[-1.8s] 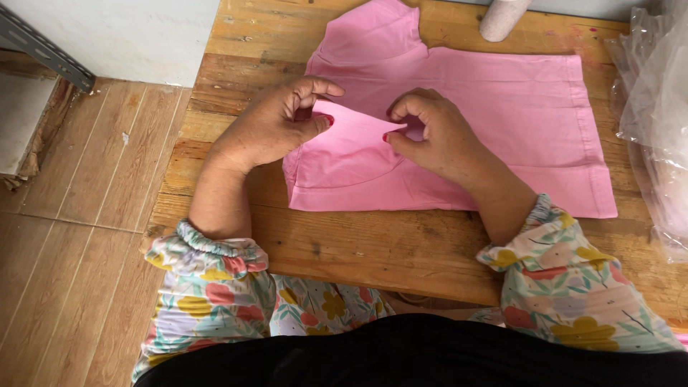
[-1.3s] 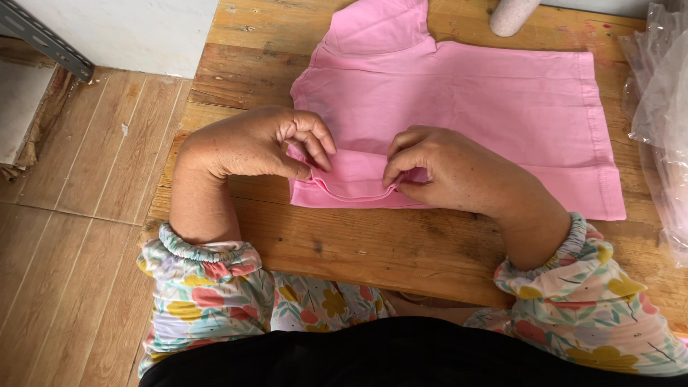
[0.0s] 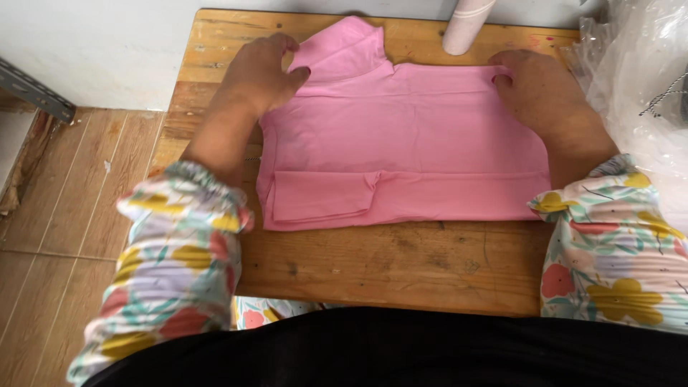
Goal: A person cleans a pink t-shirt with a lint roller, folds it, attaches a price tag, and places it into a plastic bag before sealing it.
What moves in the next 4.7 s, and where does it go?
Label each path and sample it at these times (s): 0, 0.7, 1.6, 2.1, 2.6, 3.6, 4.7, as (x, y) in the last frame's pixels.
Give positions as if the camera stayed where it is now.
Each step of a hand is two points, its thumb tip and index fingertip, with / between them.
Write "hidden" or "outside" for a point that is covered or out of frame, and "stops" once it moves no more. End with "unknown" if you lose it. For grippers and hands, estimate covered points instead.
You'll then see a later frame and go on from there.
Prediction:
pink t-shirt: (403, 140) (414, 141) (411, 159) (412, 161) (411, 165) (413, 161) (420, 161)
left hand: (306, 77)/(296, 54) (331, 50)/(325, 42) (338, 148)/(343, 117) (324, 134)/(329, 134) (310, 135)/(312, 80) (355, 163)/(354, 125) (283, 206)/(249, 202)
right hand: (506, 82)/(494, 70) (534, 86)/(526, 81) (483, 142)/(487, 109) (383, 182)/(374, 179) (378, 120)/(383, 100) (479, 137)/(498, 107) (292, 158)/(293, 112)

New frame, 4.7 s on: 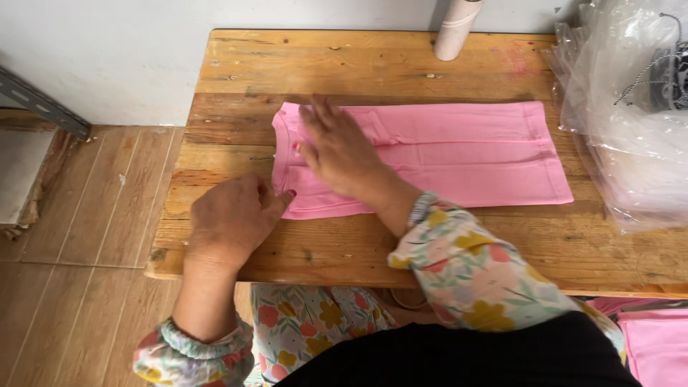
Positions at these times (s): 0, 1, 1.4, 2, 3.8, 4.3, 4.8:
pink t-shirt: (419, 156) (505, 114) (493, 144) (472, 151) (472, 163) stops
clear plastic bag: hidden hidden hidden hidden outside (676, 14) outside
clear tub of black hang tags: (669, 80) (669, 80) (669, 80) (669, 80) outside (687, 95) (683, 91)
left hand: (296, 201)/(263, 201) (525, 99)/(535, 60) (475, 149)/(462, 112) (480, 174)/(459, 131) outside unknown
right hand: (302, 159)/(302, 117) (470, 89)/(439, 75) (637, 80)/(544, 82) (474, 128)/(475, 105) outside outside (685, 54)/(683, 46)

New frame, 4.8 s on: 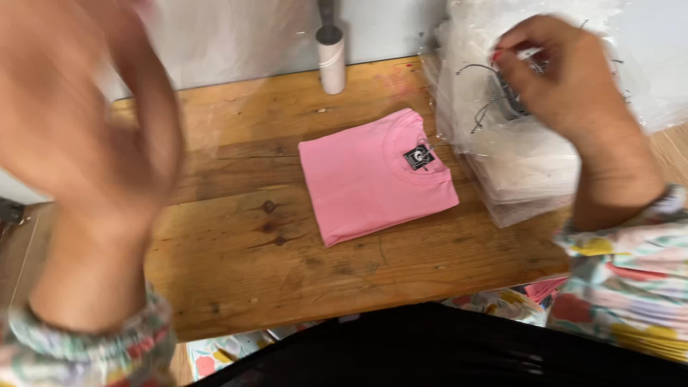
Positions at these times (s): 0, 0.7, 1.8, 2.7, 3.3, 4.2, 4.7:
clear plastic bag: (220, 65) (250, 162) (279, 126) (271, 194) (280, 187) (243, 179) (241, 181)
left hand: (107, 28)/(127, 5) (296, 215)/(309, 207) (176, 177)/(177, 174) (210, 162)/(208, 146) (243, 176)/(222, 132) (301, 191)/(291, 163) (302, 190)/(293, 161)
right hand: (501, 61)/(498, 55) (360, 175)/(322, 117) (381, 85)/(385, 83) (347, 132)/(348, 121) (346, 130)/(346, 122) (324, 172)/(331, 166) (308, 170)/(312, 156)

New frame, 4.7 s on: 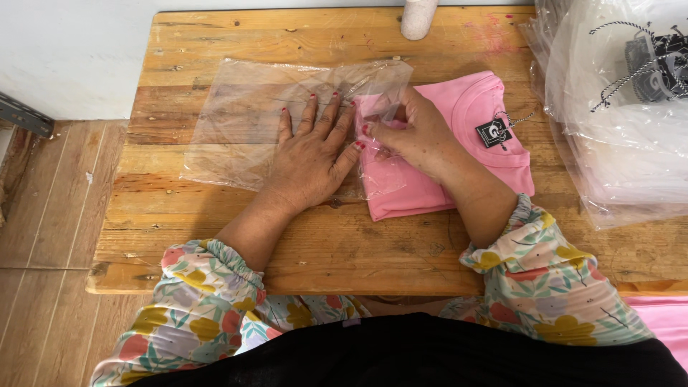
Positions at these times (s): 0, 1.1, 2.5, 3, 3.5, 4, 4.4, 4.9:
clear plastic bag: (296, 129) (299, 129) (295, 126) (294, 125) (294, 126) (294, 125) (291, 125) (281, 125)
left hand: (366, 151)/(355, 115) (366, 155)/(357, 115) (361, 147)/(348, 112) (362, 146)/(349, 112) (363, 147)/(349, 113) (362, 148)/(349, 113) (361, 144)/(346, 111) (344, 154)/(335, 113)
right hand: (372, 127)/(378, 112) (399, 121)/(389, 106) (385, 156)/(383, 147) (381, 146)/(380, 141) (373, 146)/(388, 129) (382, 154)/(387, 145) (379, 168)/(386, 148) (401, 136)/(399, 126)

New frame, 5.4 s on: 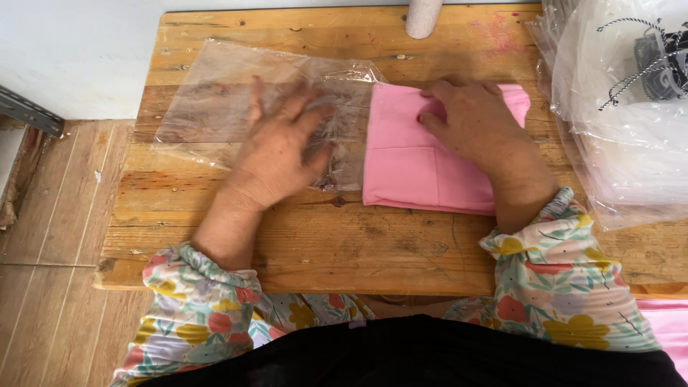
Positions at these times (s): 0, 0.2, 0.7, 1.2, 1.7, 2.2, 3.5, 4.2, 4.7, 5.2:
pink t-shirt: (441, 148) (445, 147) (445, 147) (445, 148) (431, 165) (445, 146) (454, 131) (445, 140) (435, 144) (431, 144)
clear plastic bag: (274, 113) (271, 110) (259, 97) (247, 84) (287, 78) (314, 85) (309, 87) (301, 85) (294, 105) (289, 107)
left hand: (335, 156)/(339, 113) (360, 209)/(353, 173) (324, 143)/(330, 118) (310, 136)/(325, 119) (342, 152)/(359, 119) (361, 175)/(387, 146) (360, 178)/(387, 126) (377, 179)/(378, 133) (390, 194)/(383, 144) (408, 159)/(395, 115)
right hand: (425, 121)/(425, 101) (419, 117)/(420, 87) (430, 109)/(426, 100) (415, 118)/(422, 98) (406, 133)/(400, 114) (428, 101)/(446, 82) (383, 165)/(383, 166) (409, 165)/(404, 148) (424, 186)/(410, 156) (434, 180)/(425, 118)

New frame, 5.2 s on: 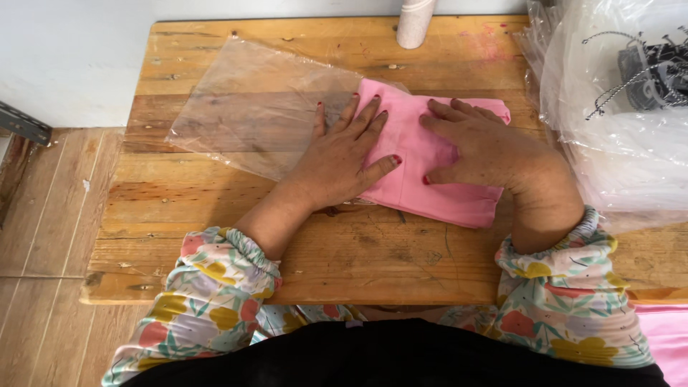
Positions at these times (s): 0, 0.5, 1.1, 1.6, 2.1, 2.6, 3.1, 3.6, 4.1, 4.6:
pink t-shirt: (423, 153) (405, 150) (387, 147) (383, 146) (366, 142) (364, 142) (366, 142) (366, 142) (337, 134) (315, 132)
clear plastic bag: (282, 116) (279, 118) (274, 116) (269, 118) stops
left hand: (400, 167)/(387, 124) (399, 167)/(386, 126) (399, 170)/(388, 121) (395, 167)/(385, 120) (396, 171)/(383, 117) (396, 183)/(388, 123) (372, 168)/(366, 168) (371, 165)/(365, 166) (378, 157)/(372, 155) (377, 151)/(374, 150)
right hand: (426, 188)/(417, 127) (409, 181)/(403, 125) (413, 178)/(405, 135) (438, 200)/(426, 186) (421, 163)/(412, 147) (432, 187)/(407, 146) (444, 196)/(408, 148) (441, 194)/(405, 152) (398, 182)/(388, 155) (390, 178)/(377, 169)

